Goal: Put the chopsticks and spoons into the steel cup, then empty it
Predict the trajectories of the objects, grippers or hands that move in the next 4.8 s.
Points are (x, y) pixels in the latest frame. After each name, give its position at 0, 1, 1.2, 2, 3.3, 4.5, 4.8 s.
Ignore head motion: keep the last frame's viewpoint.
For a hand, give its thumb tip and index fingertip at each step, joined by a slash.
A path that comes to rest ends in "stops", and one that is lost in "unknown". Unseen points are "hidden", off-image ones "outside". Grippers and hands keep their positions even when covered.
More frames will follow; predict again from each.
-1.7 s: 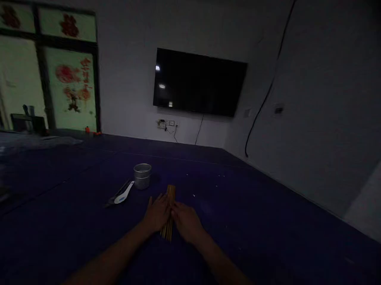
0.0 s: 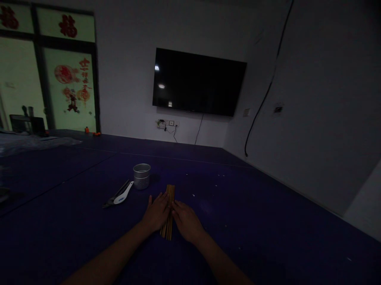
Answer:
white ceramic soup spoon: (123, 195) (127, 188) (127, 188) (127, 173) (182, 206) (175, 210) (175, 209)
left hand: (169, 205)/(170, 197) (133, 188)/(130, 187) (130, 190)/(126, 189) (129, 176)/(123, 178) (172, 206)/(177, 199) (170, 209)/(178, 204) (170, 210)/(178, 203)
right hand: (173, 211)/(170, 203) (175, 211)/(172, 204) (175, 211)/(171, 204) (175, 209)/(172, 202) (177, 211)/(180, 203) (175, 214)/(171, 206) (175, 213)/(170, 206)

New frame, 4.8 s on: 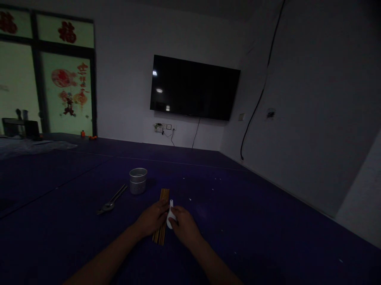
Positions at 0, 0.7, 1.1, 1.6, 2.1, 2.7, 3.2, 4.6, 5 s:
long steel spoon: (114, 199) (114, 199) (114, 199) (114, 199) (114, 199) (115, 196) (116, 194) (188, 193) (180, 192)
left hand: (167, 215)/(175, 208) (167, 215)/(175, 207) (167, 215)/(174, 207) (167, 215)/(174, 208) (166, 213)/(173, 208) (128, 194)/(128, 194) (116, 196)/(115, 198) (169, 219)/(179, 210) (169, 213)/(176, 203)
right hand: (171, 219)/(166, 211) (172, 219)/(167, 212) (171, 218)/(166, 214) (171, 219)/(168, 213) (171, 219)/(168, 210) (172, 214)/(170, 205) (171, 213)/(169, 205) (186, 195)/(180, 197) (177, 202)/(171, 197)

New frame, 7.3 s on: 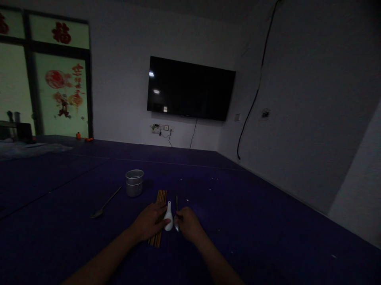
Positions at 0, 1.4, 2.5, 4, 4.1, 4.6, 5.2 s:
long steel spoon: (107, 203) (107, 203) (110, 198) (184, 194) (187, 193) (189, 207) (187, 213)
left hand: (170, 222)/(171, 208) (169, 222)/(171, 209) (107, 202)/(110, 205) (173, 219)/(174, 203) (172, 217)/(172, 198) (167, 212)/(170, 206) (166, 210)/(168, 207)
right hand: (177, 220)/(174, 218) (176, 220)/(174, 220) (180, 205)/(176, 203) (174, 201)/(172, 194) (179, 198)/(177, 194) (186, 209)/(187, 217) (185, 215)/(185, 221)

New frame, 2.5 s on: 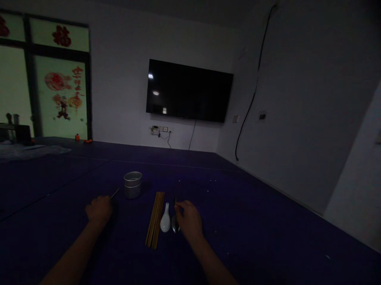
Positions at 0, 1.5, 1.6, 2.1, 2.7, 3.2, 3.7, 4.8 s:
long steel spoon: (108, 200) (181, 196) (185, 194) (187, 208) (185, 215) (184, 216) (183, 217) hidden
left hand: (105, 204)/(108, 207) (170, 220)/(172, 205) (170, 219)/(170, 200) (165, 214)/(168, 208) (164, 212)/(166, 208) (163, 211)/(164, 207) (164, 212)/(165, 208) (163, 226)/(168, 210)
right hand: (178, 207)/(174, 205) (172, 202)/(170, 196) (177, 200)/(175, 195) (184, 211)/(185, 219) (183, 217)/(183, 223) (184, 217)/(182, 221) (183, 216)/(182, 216) (172, 229)/(166, 221)

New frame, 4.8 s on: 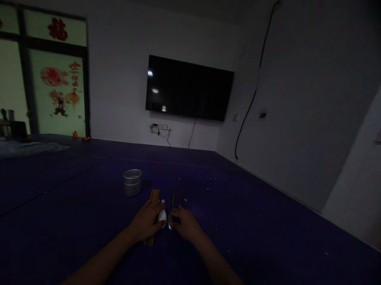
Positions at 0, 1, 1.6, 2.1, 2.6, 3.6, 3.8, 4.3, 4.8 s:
left hand: (163, 224)/(167, 207) (160, 208)/(162, 207) (160, 209)/(161, 205) (160, 209)/(161, 205) (159, 206)/(160, 206) (168, 229)/(181, 223) (166, 227)/(179, 223) (166, 228)/(178, 222) (166, 221)/(175, 215)

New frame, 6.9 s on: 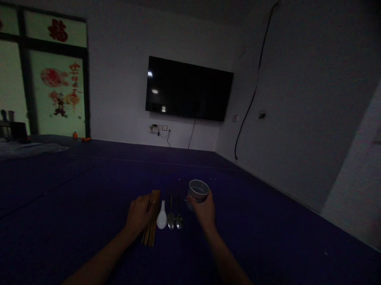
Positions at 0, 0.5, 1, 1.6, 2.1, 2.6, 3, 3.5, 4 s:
pair of wooden chopsticks: hidden hidden hidden hidden (145, 216) (144, 215) (144, 216) (143, 216) (153, 195)
left hand: (154, 201)/(155, 197) (150, 207)/(152, 205) (151, 209)/(152, 206) (151, 209)/(152, 207) (147, 207)/(146, 205) (148, 207)/(144, 211) (148, 209)/(144, 212) (147, 209)/(144, 213) (154, 195)/(151, 201)
right hand: (191, 196)/(204, 185) (191, 198)/(205, 188) (189, 195)/(216, 185) (168, 212)/(163, 212) (168, 214)/(163, 212) (169, 213)/(164, 211) (168, 213)/(164, 211) (169, 213)/(164, 211) (170, 207)/(166, 203)

